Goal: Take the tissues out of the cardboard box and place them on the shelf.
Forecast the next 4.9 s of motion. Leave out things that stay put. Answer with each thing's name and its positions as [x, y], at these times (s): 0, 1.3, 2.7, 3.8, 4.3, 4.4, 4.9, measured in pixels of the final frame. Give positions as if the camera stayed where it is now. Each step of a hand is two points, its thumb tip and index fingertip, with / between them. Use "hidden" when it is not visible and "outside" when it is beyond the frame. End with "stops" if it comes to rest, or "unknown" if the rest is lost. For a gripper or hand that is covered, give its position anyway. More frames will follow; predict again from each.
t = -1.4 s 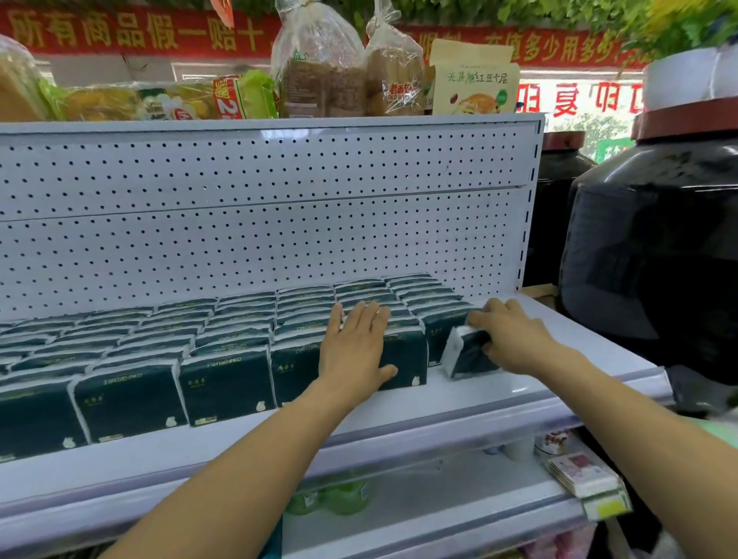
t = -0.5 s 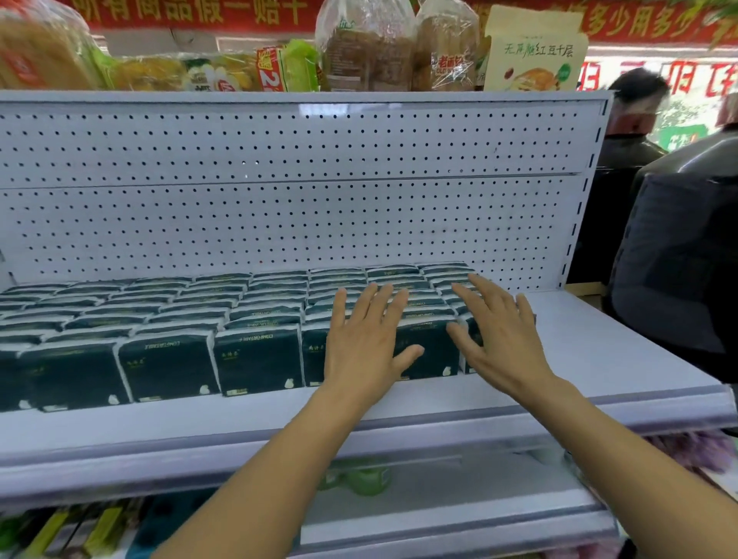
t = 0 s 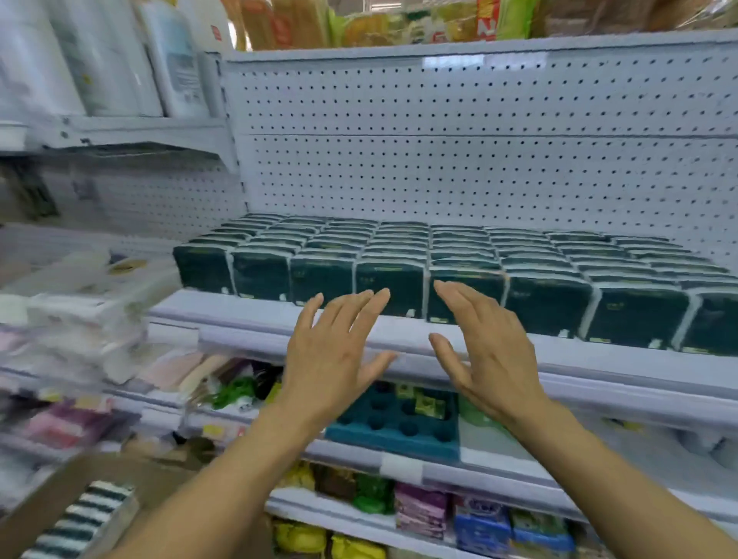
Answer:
dark green tissue pack: hidden hidden [64, 503] [240, 331] [348, 306] [377, 303] [589, 306]
dark green tissue pack: hidden hidden outside [169, 368] [283, 334] [306, 330] [514, 324]
left hand: [392, 350]/[380, 294] outside outside [175, 337]/[164, 329] [284, 305]/[276, 291] [308, 297]/[301, 282] [515, 293]/[507, 272]
right hand: [436, 334]/[438, 285] [65, 534]/[67, 539] [58, 475]/[69, 480] [248, 317]/[247, 326] [343, 300]/[358, 282] [382, 295]/[390, 279] [612, 297]/[610, 274]

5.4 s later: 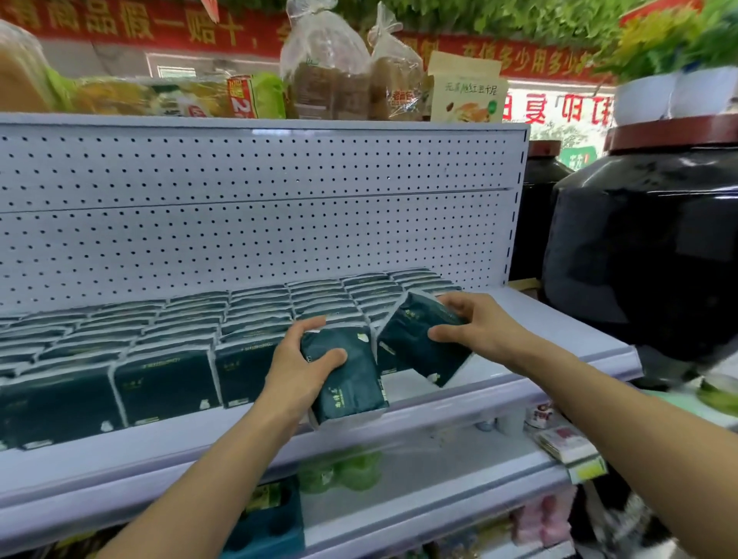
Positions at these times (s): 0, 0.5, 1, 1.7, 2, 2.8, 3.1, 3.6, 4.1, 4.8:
dark green tissue pack: [424, 337] [489, 351] [470, 338] stops
dark green tissue pack: [344, 373] [392, 367] [428, 358] [426, 340] [426, 352] [419, 349] stops
left hand: [344, 346]/[329, 317] [397, 343]/[384, 313] [431, 334]/[414, 310] [435, 320]/[423, 303] [446, 335]/[442, 305] [434, 339]/[430, 292] [432, 336]/[429, 295] [440, 342]/[426, 290] [381, 364]/[362, 319] [101, 482]/[118, 420]
right hand: [431, 334]/[428, 319] [503, 349]/[481, 335] [473, 334]/[470, 288] [483, 328]/[488, 284] [476, 336]/[473, 299] [465, 335]/[462, 297] [463, 334]/[458, 299] [458, 328]/[455, 291] [426, 348]/[426, 310] [197, 448]/[215, 402]

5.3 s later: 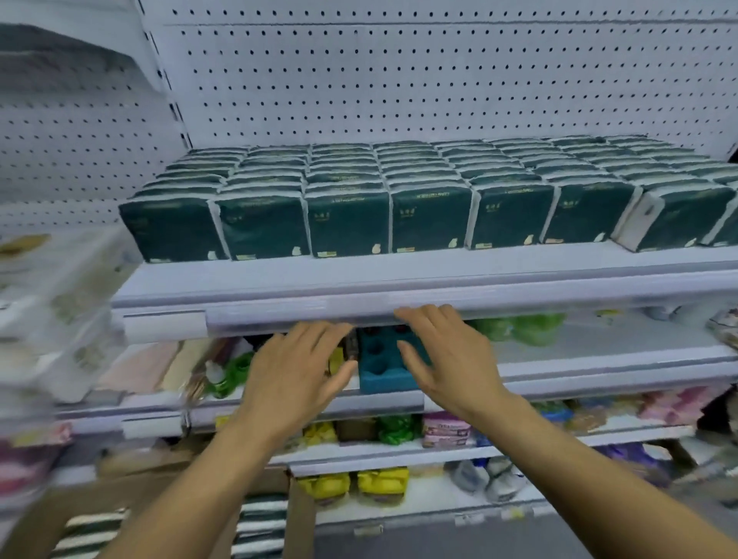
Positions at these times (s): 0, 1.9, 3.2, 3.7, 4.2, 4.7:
dark green tissue pack: hidden [216, 501] [66, 386] [170, 229] [171, 243] [186, 243]
dark green tissue pack: hidden [213, 534] outside [56, 329] [84, 293] [94, 289]
left hand: [353, 358]/[343, 327] [160, 492]/[179, 512] outside outside/[13, 293] [21, 257]/[20, 259] [29, 259]/[25, 236]
right hand: [404, 340]/[399, 312] [221, 487]/[219, 473] outside [166, 205]/[184, 211] [171, 253]/[192, 245] [190, 248]/[216, 246]

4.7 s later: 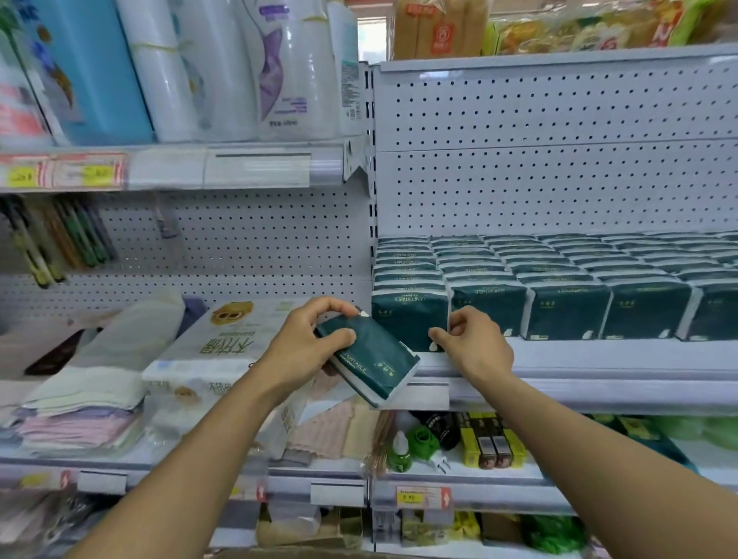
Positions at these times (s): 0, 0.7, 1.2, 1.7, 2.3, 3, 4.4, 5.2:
dark green tissue pack: [369, 357] [431, 370] [503, 323] [491, 320] stops
dark green tissue pack: hidden hidden hidden hidden hidden outside outside [399, 500]
left hand: [351, 331]/[357, 314] [443, 332]/[427, 286] [416, 327]/[361, 277] [416, 323]/[367, 276] [420, 381]/[382, 315] outside outside [364, 515]/[362, 522]
right hand: [432, 325]/[450, 325] [440, 361]/[441, 346] [515, 325]/[539, 335] [501, 324]/[532, 308] [468, 383]/[482, 333] outside outside [451, 544]/[425, 499]

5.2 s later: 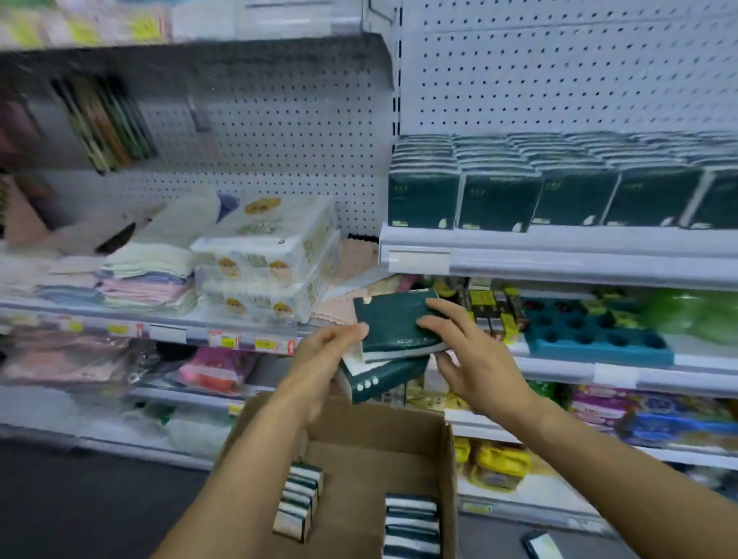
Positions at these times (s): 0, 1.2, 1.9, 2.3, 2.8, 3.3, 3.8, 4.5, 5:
dark green tissue pack: [399, 323] [622, 166] [579, 205] [575, 200] stops
dark green tissue pack: [384, 371] [492, 241] [526, 228] [559, 206] [629, 172] [708, 209] [677, 201] [667, 202] [682, 190]
left hand: [370, 323]/[369, 337] [493, 205]/[474, 188] [526, 196]/[503, 181] [531, 180]/[545, 176] [588, 187]/[570, 196] [677, 170]/[660, 179] [583, 219]/[593, 154] [589, 214]/[596, 149] [517, 295]/[514, 250]
right hand: [437, 356]/[419, 319] [649, 183]/[681, 185] [605, 208]/[638, 219] [573, 235]/[580, 175] [653, 178]/[647, 211] [709, 200]/[719, 186] [697, 207]/[707, 213] [675, 206]/[700, 208] [560, 294]/[578, 256]

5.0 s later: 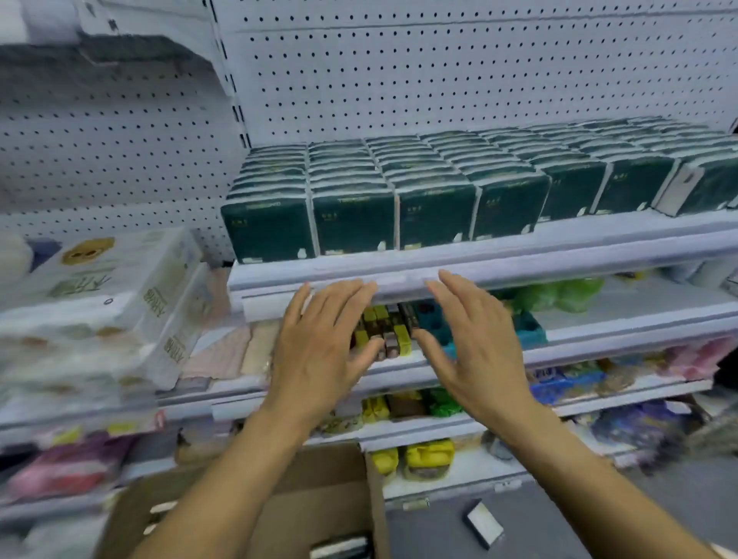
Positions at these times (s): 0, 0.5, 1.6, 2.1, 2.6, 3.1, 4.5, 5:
dark green tissue pack: [341, 547] [341, 547] [331, 537] [299, 520] [301, 507] [319, 497] [433, 355] [646, 248]
dark green tissue pack: hidden outside outside [300, 558] [290, 540] [305, 526] [381, 407] [566, 311]
left hand: [379, 337]/[369, 286] [240, 545]/[230, 493] outside [276, 541]/[281, 553] outside outside/[302, 508] [394, 395]/[376, 377] [559, 313]/[524, 296]
right hand: [421, 328]/[432, 282] [321, 515]/[312, 477] [338, 533]/[337, 524] [302, 522]/[309, 514] [308, 503]/[319, 495] [322, 498]/[328, 476] [454, 362]/[451, 354] [660, 223]/[656, 215]

